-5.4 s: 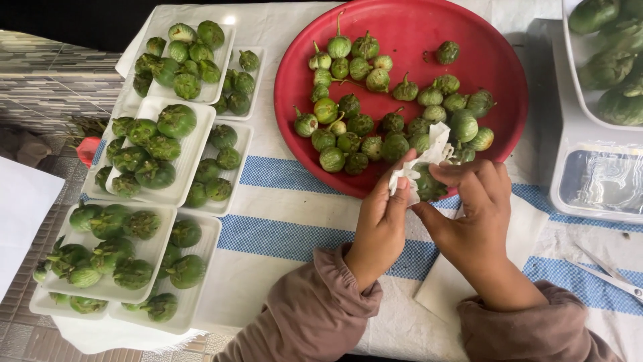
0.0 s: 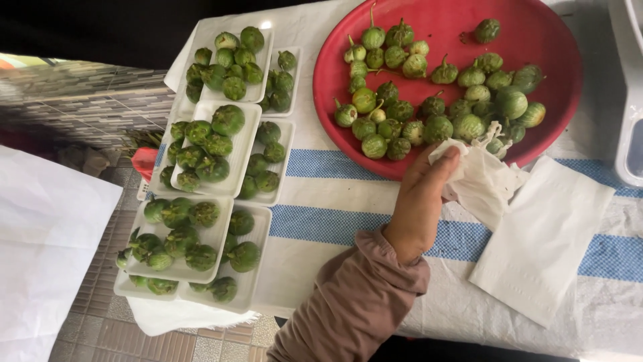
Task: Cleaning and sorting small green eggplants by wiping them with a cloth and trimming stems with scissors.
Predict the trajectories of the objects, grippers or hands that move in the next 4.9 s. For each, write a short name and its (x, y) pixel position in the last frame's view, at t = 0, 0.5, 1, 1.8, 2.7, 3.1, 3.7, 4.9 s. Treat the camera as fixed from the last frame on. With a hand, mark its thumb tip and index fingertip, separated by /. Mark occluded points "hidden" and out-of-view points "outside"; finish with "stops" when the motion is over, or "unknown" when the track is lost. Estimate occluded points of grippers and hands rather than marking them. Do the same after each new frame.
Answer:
crumpled white tissue: (482, 183) (486, 185) (470, 188) (446, 192) (434, 190) (434, 187) (459, 165) (484, 165)
small round green eggplant: (414, 66) (414, 66) (414, 66) (414, 66) (414, 66) (414, 66) (447, 20) (512, 149)
left hand: (450, 151)/(458, 140) (458, 155)/(464, 143) (443, 150)/(458, 155) (423, 152)/(433, 149) (422, 150)/(414, 175) (424, 148)/(413, 175) (424, 141)/(451, 138) (452, 146)/(467, 150)

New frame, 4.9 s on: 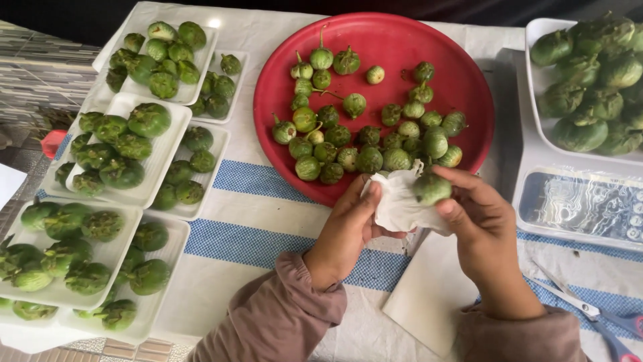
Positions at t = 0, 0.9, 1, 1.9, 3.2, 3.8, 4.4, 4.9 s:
crumpled white tissue: (404, 203) (357, 190) (357, 190) (385, 203) (407, 202) (422, 193) (421, 204) (431, 201)
small round green eggplant: (431, 189) (469, 180) (477, 178) (488, 166) (407, 198) (423, 211) stops
left hand: (376, 181)/(392, 185) (324, 167)/(326, 153) (324, 167)/(328, 153) (362, 181)/(378, 176) (411, 218)/(401, 191) (408, 217)/(404, 195) (423, 225)/(417, 191) (413, 216)/(419, 191)
right hand: (440, 202)/(440, 170) (463, 193)/(462, 170) (474, 188)/(469, 166) (496, 185)/(499, 149) (423, 217)/(428, 198) (449, 204)/(430, 173) (442, 197)/(434, 191) (443, 196)/(433, 200)

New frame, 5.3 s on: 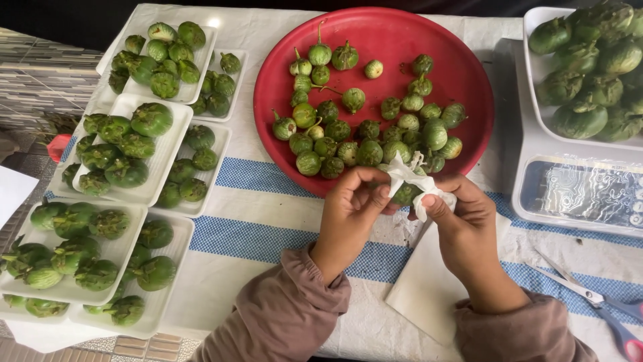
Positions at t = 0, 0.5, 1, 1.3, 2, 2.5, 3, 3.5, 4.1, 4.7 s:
crumpled white tissue: (417, 182) (425, 178) (427, 183) (433, 182) (430, 176) (443, 180) (413, 181) (424, 177) stops
small round green eggplant: (405, 192) (403, 194) (402, 192) (411, 200) (407, 194) (414, 190) (399, 192) (406, 198) (402, 184) (414, 203)
left hand: (388, 190)/(388, 177) (405, 202)/(403, 174) (415, 210)/(404, 171) (420, 217)/(401, 168) (417, 212)/(400, 170) (412, 206)/(399, 175) (417, 208)/(392, 182) (420, 212)/(409, 182) (405, 202)/(393, 171) (419, 213)/(418, 188)
right hand: (420, 197)/(421, 192) (425, 192)/(418, 179) (418, 197)/(415, 188) (434, 191)/(426, 189) (428, 195)/(420, 192) (439, 190)/(433, 188) (414, 200)/(415, 195) (422, 197)/(416, 199) (436, 197)/(422, 196) (437, 186)/(432, 184)

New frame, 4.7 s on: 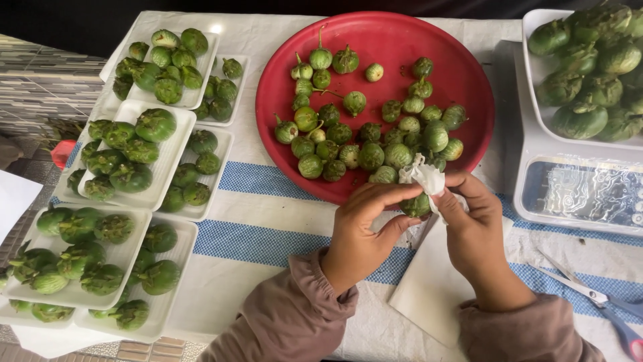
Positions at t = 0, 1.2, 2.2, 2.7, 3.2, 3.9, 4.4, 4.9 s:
crumpled white tissue: (426, 179) (407, 199) (428, 193) (407, 181) (402, 180) (400, 175) (390, 184) (393, 188)
small round green eggplant: (416, 203) hidden (421, 208) (414, 194) (439, 183) (414, 194) (409, 199) (411, 202)
left hand: (421, 214)/(419, 188) (414, 208)/(404, 178) (430, 228)/(424, 189) (425, 215)/(403, 166) (391, 182)/(390, 178) (397, 187)/(407, 181) (400, 194)/(392, 190) (401, 196)/(395, 206)
right hand: (439, 187)/(433, 185) (421, 198)/(418, 195) (433, 197)/(421, 186) (416, 210)/(419, 176) (453, 193)/(445, 166) (410, 212)/(422, 176) (400, 214)/(414, 180) (394, 214)/(426, 197)

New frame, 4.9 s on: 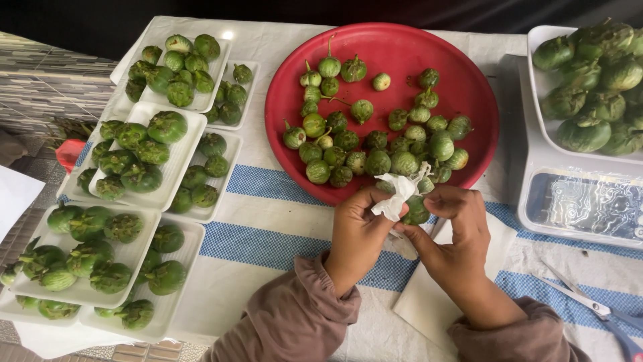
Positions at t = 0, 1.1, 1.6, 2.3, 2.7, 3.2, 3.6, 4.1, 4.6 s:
crumpled white tissue: (398, 195) (353, 197) (356, 197) (386, 206) (398, 209) (404, 203) (409, 201) (416, 205) (417, 207)
small round green eggplant: (415, 209) outside hidden hidden hidden hidden hidden hidden hidden
small striped green eggplant: (459, 128) (459, 128) (451, 129) (436, 156) (412, 223) (412, 202) (408, 196) (429, 191) (420, 201)
left hand: (406, 203)/(399, 213) (323, 169)/(337, 154) (337, 156)/(351, 156) (380, 185)/(386, 181) (404, 204)/(417, 193) (388, 198)/(405, 180) (387, 194)/(391, 180) (387, 195)/(403, 178) (406, 207)/(408, 174)
right hand: (398, 220)/(429, 205) outside (459, 118)/(457, 113) (455, 170)/(466, 126) (417, 234)/(428, 204) (438, 210)/(444, 201) (435, 215)/(430, 197) (432, 214)/(440, 187) (427, 220)/(433, 195)

